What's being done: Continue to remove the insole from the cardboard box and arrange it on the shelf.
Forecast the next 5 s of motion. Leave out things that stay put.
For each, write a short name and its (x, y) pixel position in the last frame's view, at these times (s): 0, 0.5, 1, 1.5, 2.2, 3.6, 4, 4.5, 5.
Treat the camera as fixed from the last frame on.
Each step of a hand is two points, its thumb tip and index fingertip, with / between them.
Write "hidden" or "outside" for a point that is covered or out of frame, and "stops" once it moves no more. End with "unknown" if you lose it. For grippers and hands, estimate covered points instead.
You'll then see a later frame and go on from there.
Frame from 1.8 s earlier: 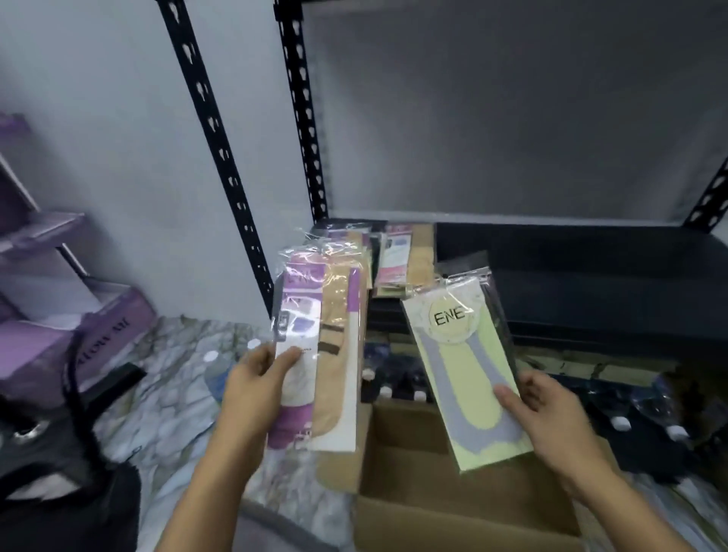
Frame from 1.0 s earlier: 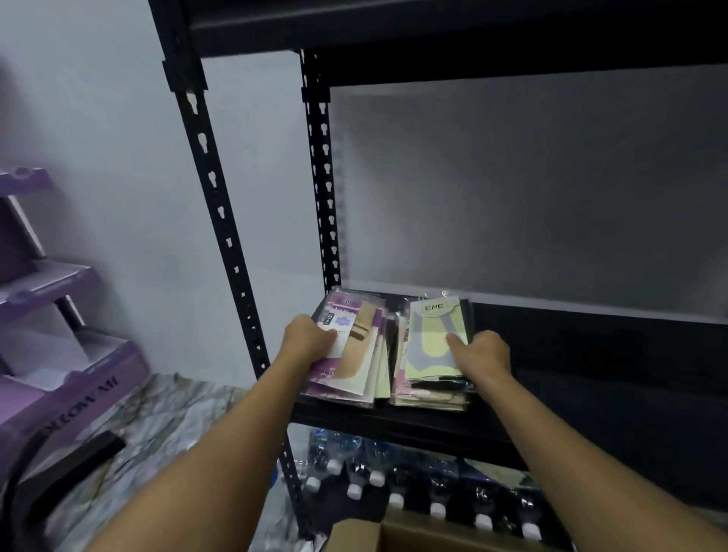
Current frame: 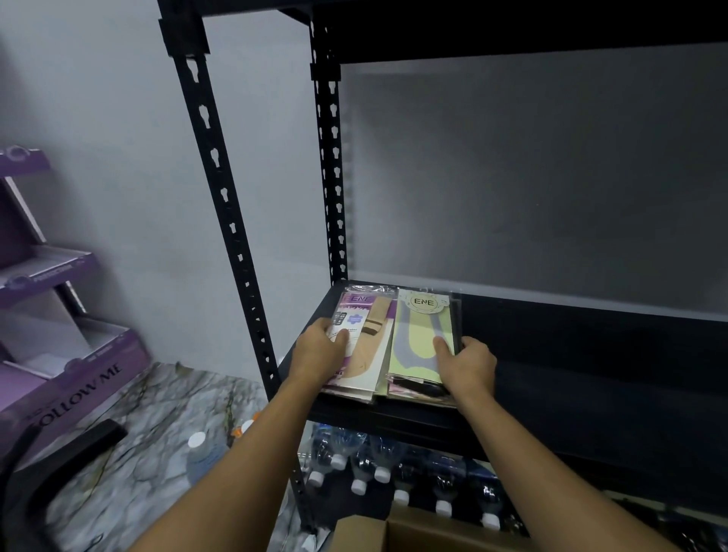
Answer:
grey insole in green pack: (421, 338) (408, 336) (410, 335) (426, 342) (596, 379) outside outside outside outside
purple-label beige insole pack: (362, 339) (350, 336) (351, 334) (344, 336) (480, 375) (629, 398) (631, 405) (668, 419) (697, 410)
left hand: (341, 330)/(331, 322) (330, 321)/(324, 315) (336, 340)/(316, 329) (334, 337)/(326, 329) (479, 405)/(451, 377) (634, 421)/(611, 401) (635, 427)/(613, 408) (674, 441)/(647, 420) (713, 428)/(683, 410)
right hand: (438, 337)/(445, 353) (428, 328)/(434, 344) (422, 345)/(447, 349) (453, 352)/(463, 346) (666, 436)/(670, 421) outside outside outside outside

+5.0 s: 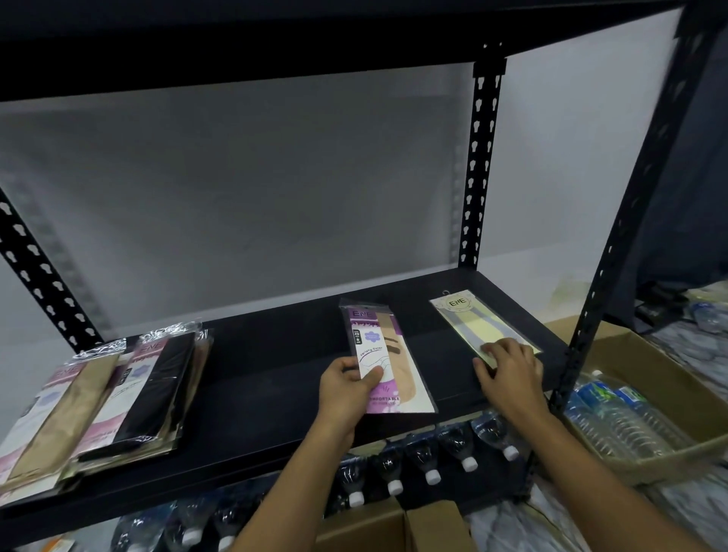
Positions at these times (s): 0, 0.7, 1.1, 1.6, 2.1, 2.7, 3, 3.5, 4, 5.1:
purple-label beige insole pack: (383, 357) (411, 345) stops
pink-label beige insole pack: (57, 417) (57, 417) (57, 417) (57, 417) (51, 417) (42, 419) (50, 417) (180, 388) (234, 387) (241, 386)
pink-label black insole pack: (139, 395) (139, 395) (139, 395) (139, 395) (139, 395) (162, 383) (195, 372) (290, 361) (331, 369) (321, 371)
left hand: (380, 371)/(367, 364) (409, 357)/(383, 340) (378, 350)/(359, 341) (206, 387)/(193, 372) outside (7, 455)/outside (17, 452)/outside (173, 437)/(146, 423) (229, 430)/(206, 417) (242, 406)/(223, 394)
right hand: (478, 358)/(485, 348) (479, 359)/(483, 349) (475, 355)/(479, 345) (294, 381)/(302, 367) (133, 409)/(160, 415) (165, 398)/(178, 389) (204, 396)/(220, 379) (315, 394)/(325, 377) (354, 379)/(367, 369) (350, 384)/(360, 372)

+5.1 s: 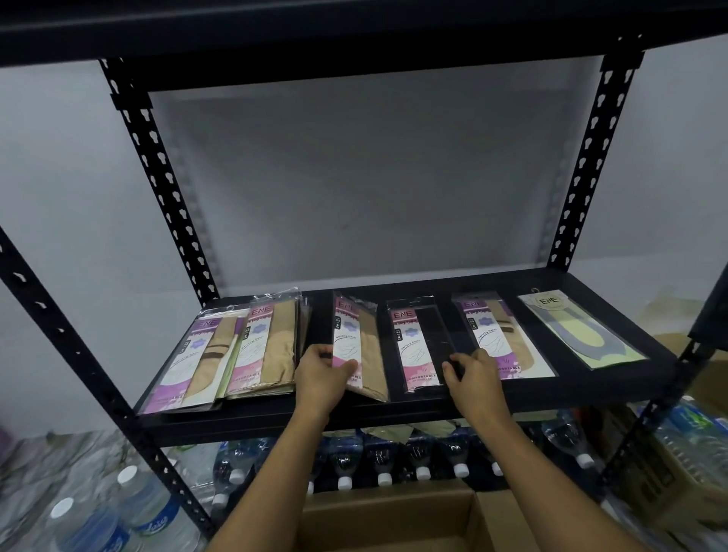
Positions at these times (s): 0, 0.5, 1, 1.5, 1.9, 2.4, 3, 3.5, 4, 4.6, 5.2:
pink-label beige insole pack: (358, 346) (364, 352) (359, 352) (329, 353) (329, 353) (329, 353) (329, 353) (329, 353) (329, 353) hidden hidden
purple-label beige insole pack: (196, 362) (196, 362) (196, 362) (196, 362) (196, 362) (197, 364) (202, 354) (278, 331) (292, 327) (274, 340) (300, 346)
pink-label beige insole pack: (265, 346) (265, 346) (265, 346) (265, 346) (265, 346) (270, 343) (298, 333) (374, 319) (387, 321) (358, 347) (360, 351)
left hand: (355, 364)/(336, 352) (353, 373)/(338, 357) (348, 367)/(338, 363) (295, 364)/(293, 356) (183, 378)/(152, 371) (201, 391)/(156, 367) (178, 386)/(170, 376) (267, 369)/(249, 359) (283, 368)/(265, 352) (263, 375)/(243, 366) (286, 387)/(274, 372)
right hand: (448, 361)/(454, 353) (447, 361)/(454, 353) (447, 363)/(455, 354) (392, 344)/(400, 340) (272, 353)/(290, 361) (277, 364)/(295, 352) (314, 365)/(325, 346) (393, 361)/(408, 342) (410, 358)/(420, 345) (369, 364)/(385, 372) (382, 360)/(384, 349)

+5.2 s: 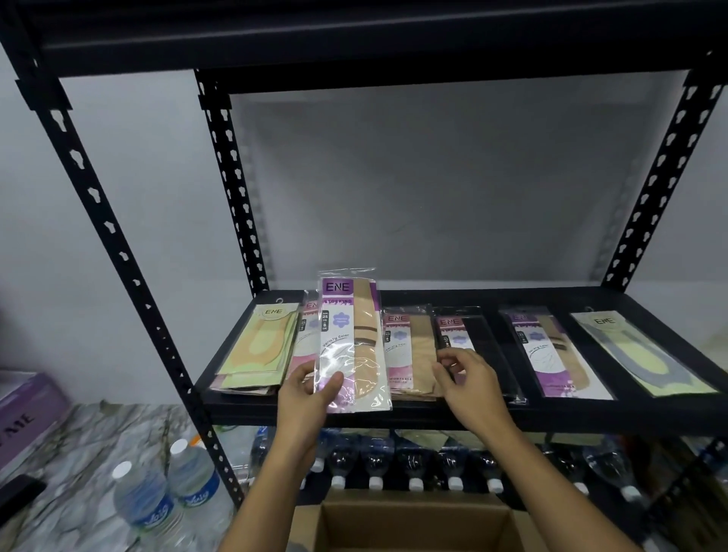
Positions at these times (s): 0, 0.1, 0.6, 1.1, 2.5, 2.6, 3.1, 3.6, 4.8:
purple-label beige insole pack: (351, 343) (368, 343) (490, 326) (567, 341) (554, 351) stops
orange insole in green pack: (260, 343) (260, 343) (260, 343) (260, 343) (260, 343) (260, 343) (260, 343) (255, 342) (383, 325)
pink-label black insole pack: (306, 338) (306, 338) (306, 338) (306, 338) (306, 338) (306, 338) (306, 338) (325, 335) (482, 322)
left hand: (342, 380)/(330, 365) (359, 379)/(346, 365) (482, 359)/(466, 343) (568, 367)/(547, 357) (389, 351)/(379, 340) (344, 350)/(335, 342) (249, 357)/(222, 355) (233, 355)/(220, 346) (372, 370)/(357, 355)
right hand: (435, 364)/(437, 354) (443, 366)/(445, 357) (527, 380)/(525, 368) (616, 370)/(614, 366) (463, 368)/(467, 359) (424, 364)/(429, 356) (332, 346)/(357, 347) (342, 350)/(349, 346) (510, 370)/(521, 355)

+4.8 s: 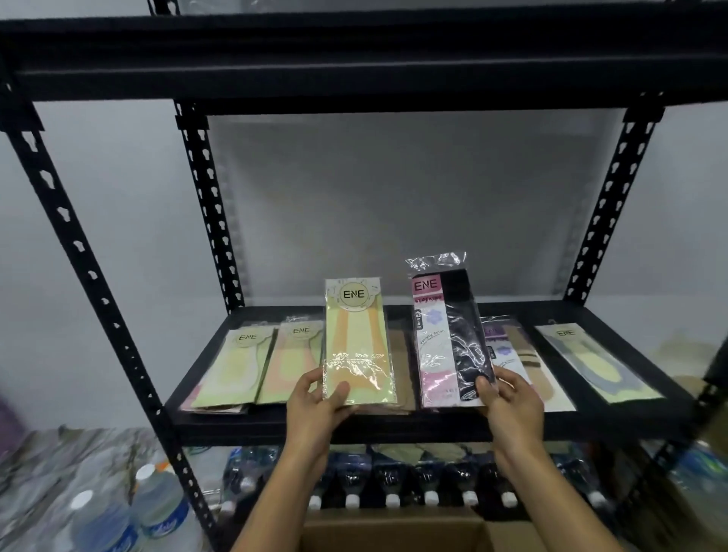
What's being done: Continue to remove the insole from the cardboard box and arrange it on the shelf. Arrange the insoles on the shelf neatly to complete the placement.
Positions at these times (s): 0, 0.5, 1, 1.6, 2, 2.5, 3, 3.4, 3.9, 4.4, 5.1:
orange insole in green pack: (357, 340) (361, 348) (365, 349) (401, 343) (507, 350) (593, 353) (587, 357) (589, 361) (576, 350) stops
pink-label black insole pack: (450, 336) (447, 358) (446, 363) (447, 355) stops
left hand: (345, 385)/(330, 370) (350, 390)/(335, 376) (356, 391)/(342, 374) (393, 384)/(379, 370) (505, 379)/(485, 358) (611, 377)/(585, 366) (613, 377)/(593, 380) (609, 383)/(584, 388) (539, 356)/(521, 344) (384, 362)/(369, 349) (222, 379)/(197, 378)
right hand: (476, 381)/(486, 367) (474, 373)/(483, 369) (481, 381)/(490, 370) (428, 371)/(434, 361) (539, 381)/(542, 371) (646, 373)/(648, 364) (643, 371)/(642, 366) (641, 381)/(635, 384) (579, 364)/(578, 359) (415, 363)/(418, 354) (293, 377)/(317, 374)

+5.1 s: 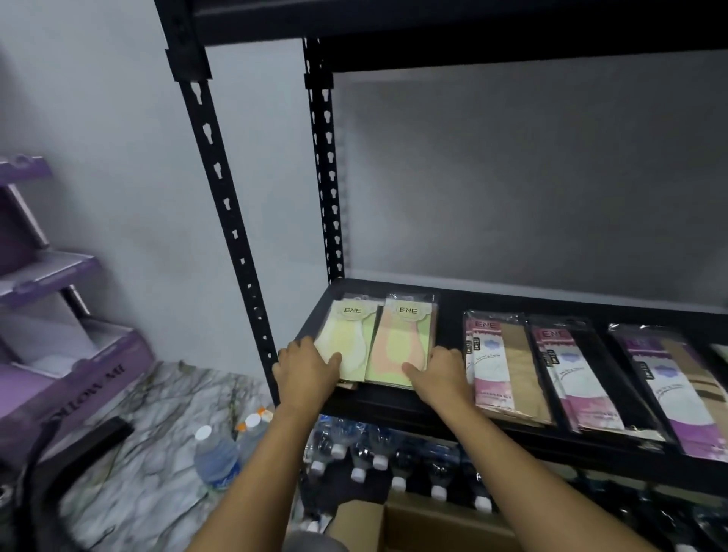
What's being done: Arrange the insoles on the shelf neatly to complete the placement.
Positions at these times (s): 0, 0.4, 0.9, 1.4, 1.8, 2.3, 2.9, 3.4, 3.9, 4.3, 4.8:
white insole in green pack: (346, 337) (343, 339) (389, 327) (489, 332) (577, 349) (638, 372) (652, 383) (667, 385) (692, 375) outside outside
pink insole in green pack: (400, 340) (405, 340) (496, 329) (647, 351) outside outside outside outside outside outside hidden
left hand: (335, 350)/(310, 345) (338, 355)/(319, 345) (385, 358)/(372, 341) (492, 367)/(478, 347) (598, 387)/(569, 361) (670, 413)/(633, 381) (684, 420)/(661, 390) (707, 422)/(675, 389) outside/(701, 387) (712, 412)/(694, 384) (657, 411)/(651, 390)
right hand: (405, 361)/(429, 360) (416, 363)/(433, 352) (515, 367)/(521, 354) (644, 392)/(654, 374) outside outside outside outside outside outside outside

